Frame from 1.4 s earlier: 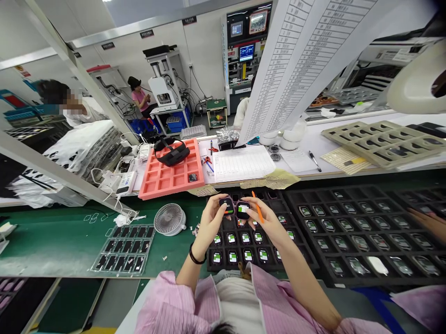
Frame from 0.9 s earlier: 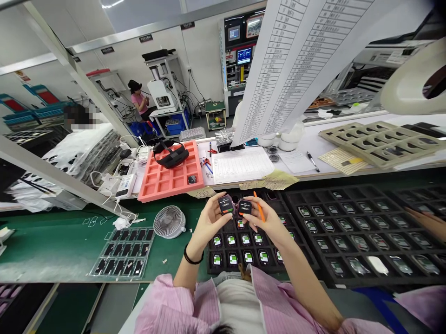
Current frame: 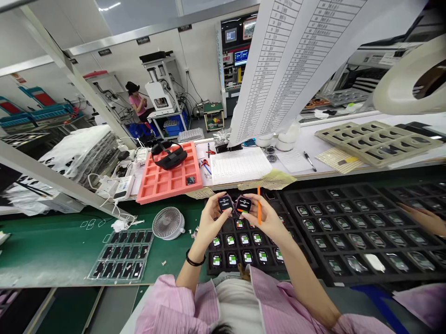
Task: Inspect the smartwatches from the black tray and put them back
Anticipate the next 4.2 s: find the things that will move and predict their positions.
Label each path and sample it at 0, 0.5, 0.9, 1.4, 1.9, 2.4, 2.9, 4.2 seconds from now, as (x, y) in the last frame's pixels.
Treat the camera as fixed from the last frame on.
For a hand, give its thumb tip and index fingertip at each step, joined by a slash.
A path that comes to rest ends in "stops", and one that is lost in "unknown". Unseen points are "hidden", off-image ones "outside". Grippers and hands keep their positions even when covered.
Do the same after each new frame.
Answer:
purple smartwatch body: (243, 205) (246, 206) (247, 208) (248, 207) (250, 208) (248, 205) (252, 207) (253, 205)
left hand: (230, 209)/(226, 194) (225, 202)/(227, 195) (226, 203)/(229, 198) (227, 203)/(228, 198) (237, 210)/(231, 197) (234, 207)/(233, 200) (238, 212)/(234, 196) (234, 207)/(232, 192)
right hand: (243, 213)/(244, 198) (245, 208)/(245, 199) (249, 203)/(246, 199) (249, 204)/(248, 199) (251, 201)/(248, 199) (246, 210)/(247, 199) (251, 203)/(251, 200) (253, 202)/(251, 197)

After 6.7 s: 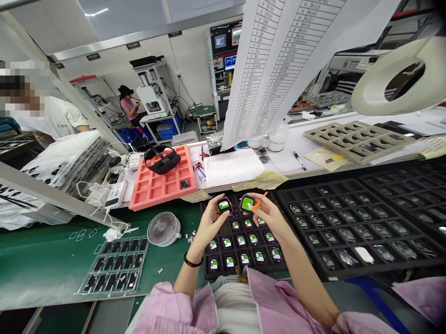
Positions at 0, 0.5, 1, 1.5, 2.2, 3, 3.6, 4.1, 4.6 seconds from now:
orange stick tool: (259, 202) (259, 203) (254, 207) (251, 211) (249, 204) (287, 219) (287, 222) (285, 226) (259, 213)
purple smartwatch body: (224, 205) (227, 207) (237, 213) (235, 218) (234, 217) (235, 214) stops
purple smartwatch body: (247, 204) (248, 207) (247, 210) (242, 214) (241, 213) (241, 211) stops
left hand: (228, 211)/(224, 195) (234, 215)/(227, 193) (242, 220)/(244, 203) (241, 223)/(244, 204) (242, 221)/(245, 203) (241, 221)/(241, 200) (240, 222)/(242, 202) (241, 223)/(242, 203) (240, 218)/(243, 199)
right hand: (249, 206)/(246, 195) (249, 205)/(245, 196) (246, 207)/(240, 199) (244, 214)/(236, 201) (240, 216)/(237, 195) (286, 214)/(264, 217) (275, 216)/(259, 220) (271, 217)/(255, 223) (239, 215)/(256, 215)

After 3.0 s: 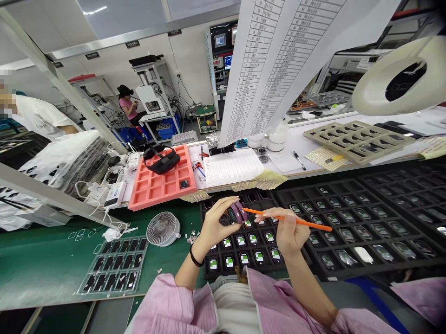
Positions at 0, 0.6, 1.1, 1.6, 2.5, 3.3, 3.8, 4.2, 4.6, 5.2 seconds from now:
orange stick tool: (287, 220) (287, 224) (285, 228) (259, 213) (267, 210) (280, 205) (271, 208) (253, 216) (252, 216) (260, 211)
purple smartwatch body: (235, 214) (234, 216) (235, 216) (234, 213) (222, 200) (244, 209) (242, 210) hidden hidden hidden
purple smartwatch body: (241, 212) (240, 211) (241, 212) (241, 210) (247, 204) (274, 207) (259, 203) hidden hidden hidden
purple smartwatch body: (235, 225) (235, 225) (235, 225) (235, 225) (235, 225) (235, 225) (235, 225) (239, 210) (237, 208) (239, 184)
purple smartwatch body: (248, 224) (248, 224) (248, 224) (248, 224) (248, 224) (248, 224) (248, 224) (249, 211) (249, 211) (248, 203)
left hand: (241, 221)/(241, 201) (239, 222)/(242, 203) (241, 224)/(242, 203) (239, 219)/(243, 199) (231, 207)/(220, 194) (248, 212)/(248, 209) (243, 213)/(245, 211) (233, 232)/(236, 221) (236, 226)/(234, 217) (237, 207)/(237, 207)
right hand: (286, 215)/(264, 218) (275, 217)/(258, 221) (271, 219)/(254, 224) (239, 216)/(255, 216) (249, 207)/(264, 214) (269, 201)/(279, 209) (262, 207)/(264, 211) (248, 218)/(245, 217) (247, 214)/(245, 216) (247, 209)/(245, 208)

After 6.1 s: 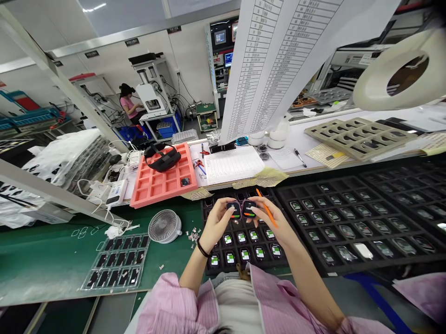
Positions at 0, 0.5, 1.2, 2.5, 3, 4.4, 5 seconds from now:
purple smartwatch body: (234, 211) (228, 227) (231, 208) (231, 207) (229, 215) (230, 206) (228, 208)
purple smartwatch body: (249, 209) (258, 213) (250, 204) (253, 205) (255, 210) (252, 205) (251, 209)
left hand: (235, 207)/(235, 202) (224, 247)/(231, 209) (236, 213)/(231, 197) (236, 212)/(231, 197) (232, 208)/(233, 206) (234, 211)/(232, 196) (231, 200)/(231, 202)
right hand: (253, 207)/(248, 201) (259, 225)/(256, 203) (248, 213)/(250, 197) (253, 210)/(253, 197) (252, 204)/(253, 202) stops

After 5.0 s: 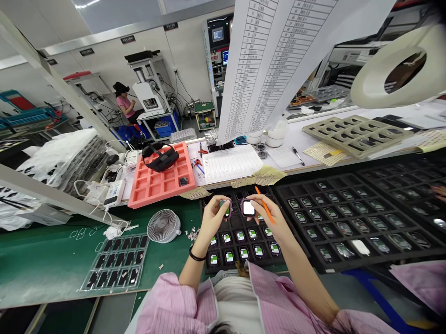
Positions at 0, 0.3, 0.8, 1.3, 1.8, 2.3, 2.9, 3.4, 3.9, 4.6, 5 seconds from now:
purple smartwatch body: (226, 208) (227, 205) (224, 202) (225, 204) (226, 203) (225, 204) (226, 205) (242, 212) (241, 218) (239, 217) (242, 214)
purple smartwatch body: (249, 208) (248, 207) (248, 205) (251, 206) (255, 208) (251, 202) (258, 206) (250, 208) (247, 215) stops
left hand: (230, 200)/(229, 201) (233, 207)/(230, 196) (230, 205)/(226, 193) (231, 205)/(228, 194) (231, 205)/(229, 195) (230, 205)/(228, 195) (230, 206)/(228, 195) (248, 220)/(246, 202) (246, 224)/(251, 204) (246, 222)/(253, 203) (248, 223)/(249, 201)
right hand: (251, 201)/(247, 200) (251, 202)/(247, 199) (249, 206)/(248, 197) (248, 207)/(248, 199) (250, 201)/(253, 201) (252, 208)/(250, 194) (256, 199)/(255, 198) (251, 201)/(245, 201) (251, 212)/(242, 200) (246, 218)/(242, 203) (257, 203)/(249, 190)

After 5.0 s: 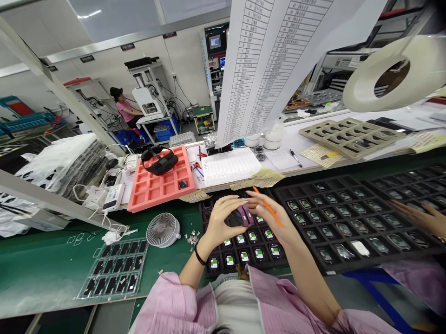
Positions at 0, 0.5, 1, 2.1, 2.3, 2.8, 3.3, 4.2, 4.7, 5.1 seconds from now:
orange stick tool: (268, 207) (293, 226) (293, 231) (287, 215) (266, 218) (271, 217) (271, 216) (226, 224) (281, 211) (279, 211)
purple smartwatch body: (247, 213) (245, 211) (245, 211) (245, 209) (246, 209) (248, 207) (251, 207) (222, 226) hidden hidden
left hand: (248, 224)/(248, 203) (245, 222)/(244, 200) (245, 221)/(244, 200) (244, 221)/(246, 201) (244, 218)/(247, 200) (248, 221)/(246, 207) (249, 223)/(245, 204) (212, 235)/(212, 224) (249, 222)/(249, 217) (261, 225)/(259, 213)
right hand: (256, 204)/(248, 192) (288, 214)/(264, 224) (281, 217)/(260, 225) (274, 205)/(264, 216) (241, 217)/(259, 221) (246, 211)/(267, 218) (252, 206)/(265, 218) (215, 222)/(225, 226) (275, 210)/(275, 210) (273, 210)/(272, 210)

